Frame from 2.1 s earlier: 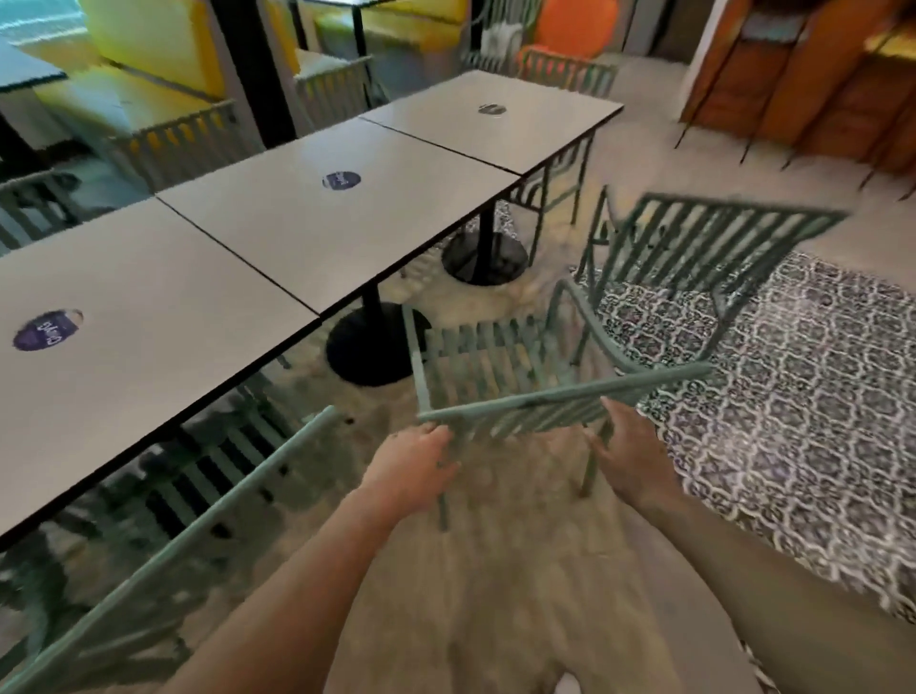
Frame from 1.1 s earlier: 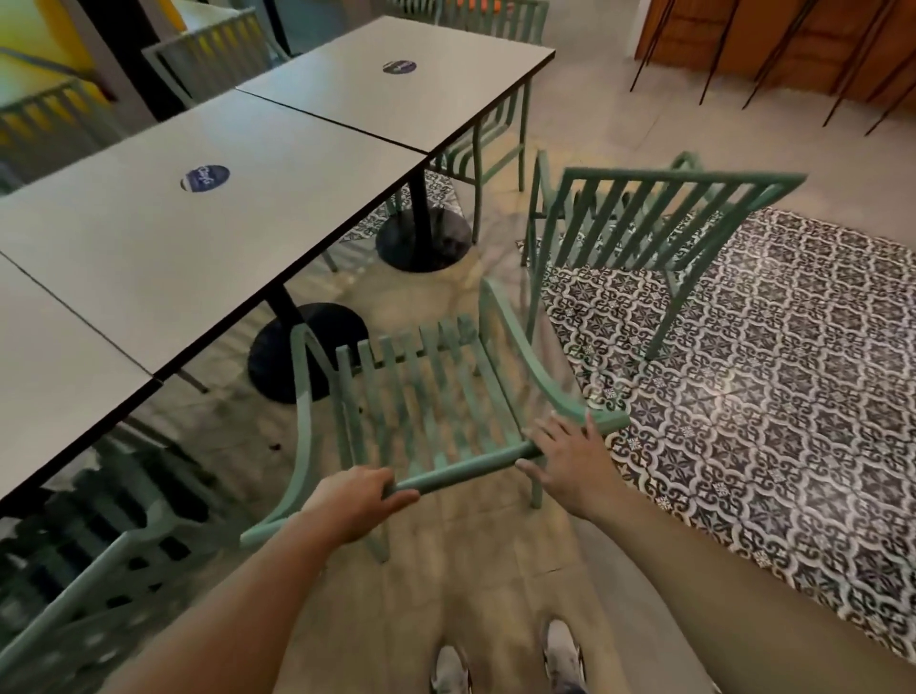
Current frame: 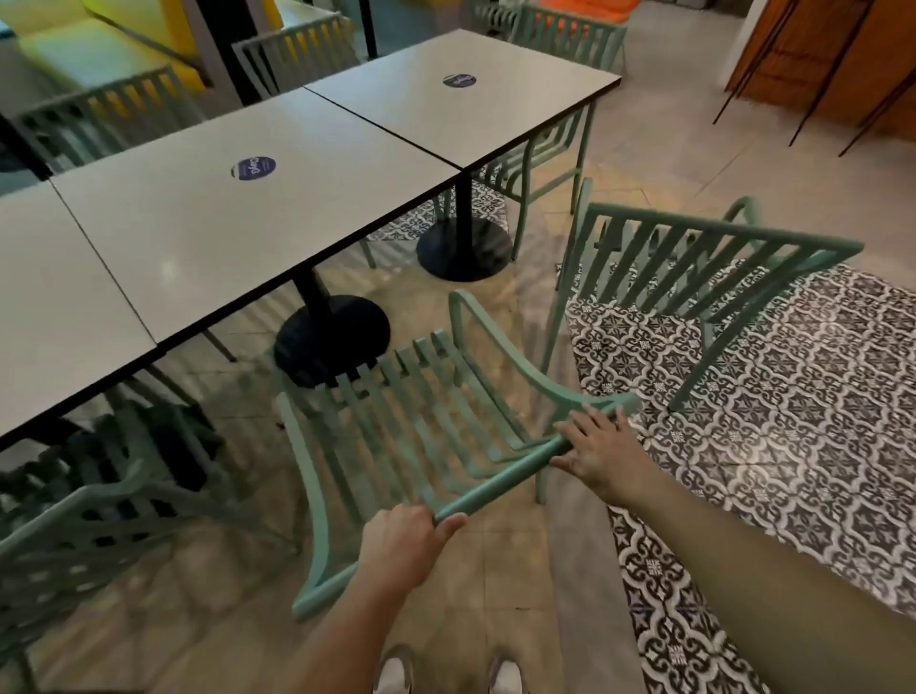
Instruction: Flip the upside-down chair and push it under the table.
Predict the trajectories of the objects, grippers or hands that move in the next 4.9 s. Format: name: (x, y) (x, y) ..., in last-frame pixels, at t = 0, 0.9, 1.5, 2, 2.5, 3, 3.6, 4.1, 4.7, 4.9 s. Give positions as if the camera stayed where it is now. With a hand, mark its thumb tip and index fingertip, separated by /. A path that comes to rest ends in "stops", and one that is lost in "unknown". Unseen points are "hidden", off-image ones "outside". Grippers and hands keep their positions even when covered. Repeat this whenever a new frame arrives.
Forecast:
green slatted armchair: (422, 451) (432, 450) (449, 425) (449, 424) (423, 388) (398, 348) (384, 329) (376, 310) (373, 299) (373, 298)
left hand: (464, 511)/(425, 538) (321, 584)/(342, 586) (384, 546)/(398, 540) (406, 512)/(409, 534) (371, 468)/(375, 486) (338, 410)/(344, 413) (316, 377)/(321, 392) (298, 352)/(309, 375) (302, 347)/(304, 369) (301, 347)/(303, 368)
right hand: (556, 452)/(557, 422) (598, 389)/(597, 399) (597, 339)/(600, 350) (586, 349)/(594, 357) (551, 325)/(556, 330) (503, 280)/(511, 290) (478, 257)/(490, 269) (461, 242)/(475, 257) stops

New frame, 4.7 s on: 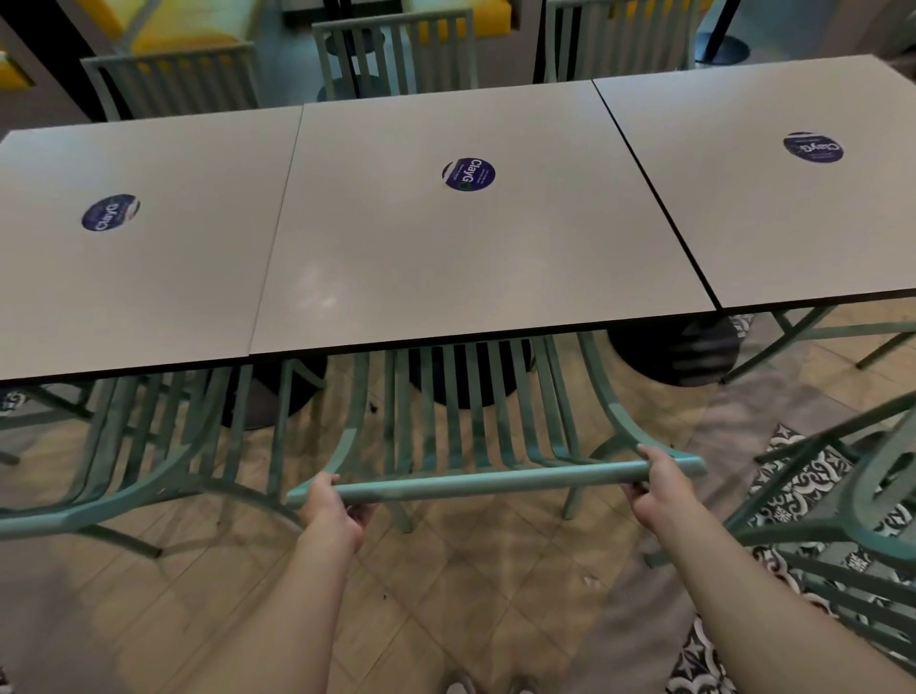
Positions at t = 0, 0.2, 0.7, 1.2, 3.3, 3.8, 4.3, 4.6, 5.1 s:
green slatted armchair: (479, 429) (479, 431) (483, 429) (481, 428) (687, 469) stops
green slatted armchair: (847, 529) (847, 529) (847, 529) (847, 529) outside outside outside outside outside
left hand: (347, 474)/(344, 486) (346, 474)/(342, 486) (352, 475)/(349, 486) (347, 466)/(358, 490) outside outside outside outside outside

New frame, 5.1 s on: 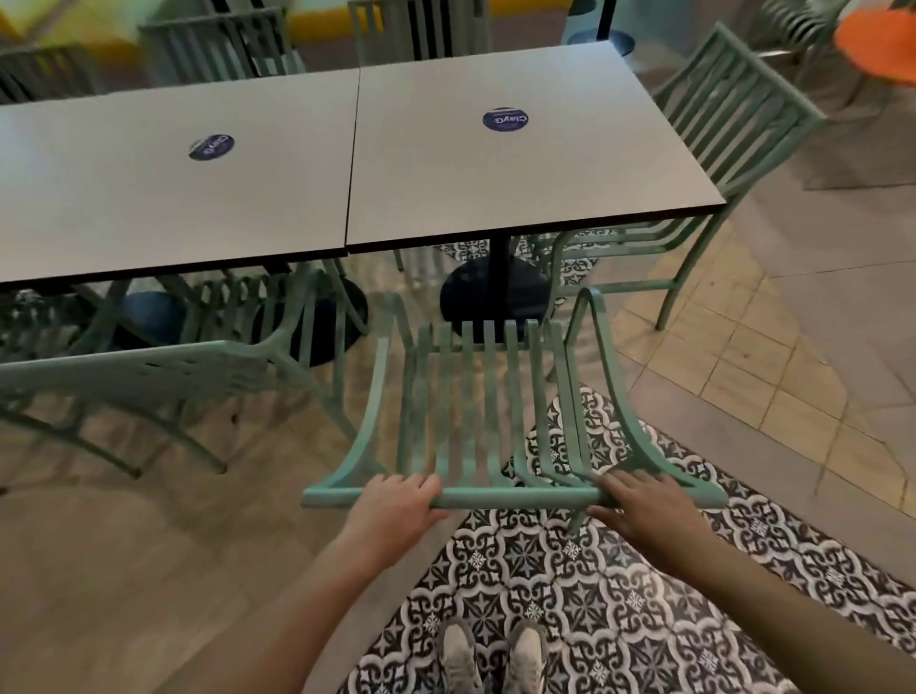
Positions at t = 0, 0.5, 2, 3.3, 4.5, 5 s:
green slatted armchair: (494, 426) (481, 398) (461, 357) (480, 386) stops
left hand: (448, 503)/(436, 483) (432, 465)/(418, 457) (415, 406)/(403, 399) (583, 341)/(579, 325) (889, 52)/(863, 54) (818, 30)/(794, 36)
right hand: (599, 505)/(580, 474) (564, 459)/(558, 447) (529, 392)/(536, 391) (695, 348)/(703, 314) outside (885, 8)/outside

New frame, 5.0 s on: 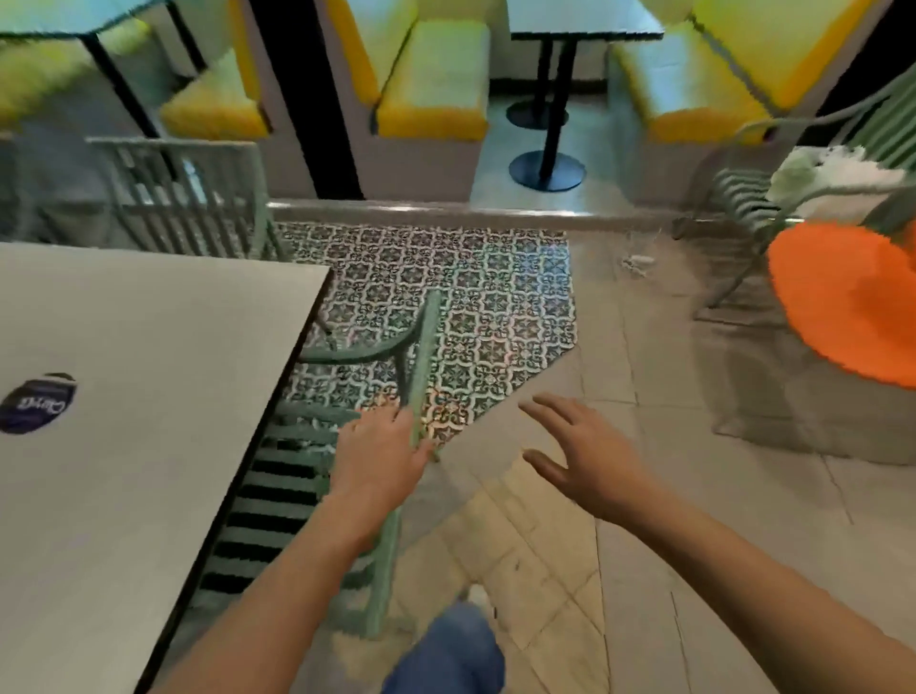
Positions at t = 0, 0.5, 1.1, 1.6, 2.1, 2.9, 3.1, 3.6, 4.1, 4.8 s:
green slatted armchair: (336, 465) (336, 465) (345, 467) (374, 476) (399, 482) (403, 496) (400, 497) (401, 501) (401, 504) (398, 508)
left hand: (431, 434)/(411, 420) (404, 378)/(380, 379) (407, 483)/(394, 510) (464, 480)/(447, 506) (510, 481)/(492, 509) (484, 626)/(482, 669) (504, 626)/(507, 627) (513, 631)/(509, 638) (522, 632)/(521, 636) (521, 637)/(520, 651)
right hand: (523, 450)/(521, 398) (427, 357)/(401, 334) (426, 367)/(413, 368) (476, 365)/(470, 366) (532, 345)/(495, 367) (508, 302)/(512, 303) (513, 316)/(514, 323) (522, 320)/(523, 327) (528, 323)/(525, 330) (531, 321)/(528, 332)

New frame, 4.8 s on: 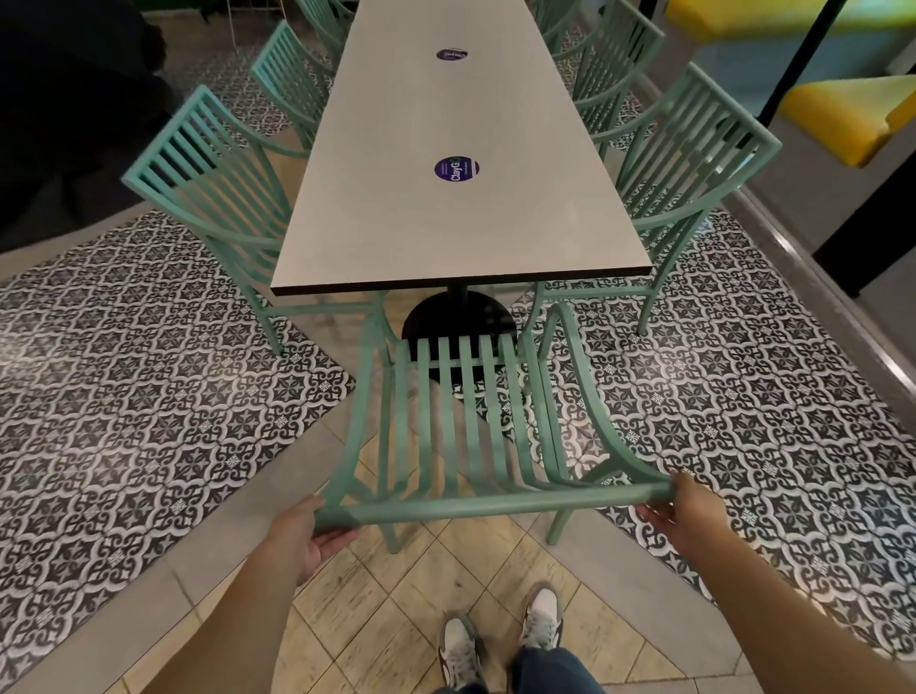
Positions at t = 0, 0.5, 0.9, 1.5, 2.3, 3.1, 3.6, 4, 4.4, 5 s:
green slatted armchair: (472, 436) (471, 436) (581, 379) stops
left hand: (329, 499)/(328, 508) (320, 498)/(316, 507) (441, 437)/(438, 430) (815, 317)/(792, 303) (872, 121)/(852, 121) (759, 84)/(738, 94) (736, 92)/(723, 105) (744, 103)/(734, 114) (742, 111)/(733, 123) (763, 132)/(752, 142)
right hand: (669, 478)/(659, 484) (673, 479)/(663, 485) (684, 452)/(696, 451) outside outside (803, 59)/(786, 66) (733, 56)/(707, 66) (722, 78)/(695, 93) (729, 73)/(700, 97) (753, 81)/(716, 113)

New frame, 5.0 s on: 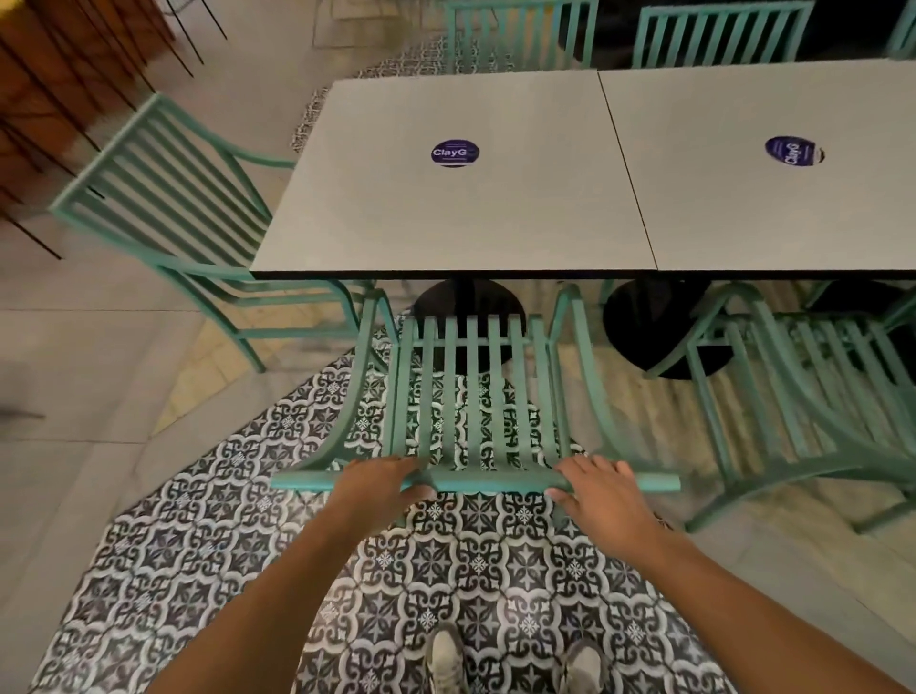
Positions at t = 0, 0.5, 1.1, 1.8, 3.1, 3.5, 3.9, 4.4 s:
green slatted armchair: (472, 419) (440, 419) (441, 422) (445, 408) (468, 412) (464, 393) (460, 380) (456, 374)
left hand: (430, 483)/(429, 475) (379, 479)/(375, 476) (292, 454)/(301, 468) (323, 436)/(326, 444) (332, 438)/(336, 449) (334, 411)/(334, 420) (332, 380)/(332, 393) (325, 368)/(325, 375)
right hand: (549, 480)/(549, 457) (491, 480)/(504, 459) (566, 455)/(567, 461) (576, 427)/(582, 430) (609, 441)/(612, 448) (599, 413)/(599, 415) unknown

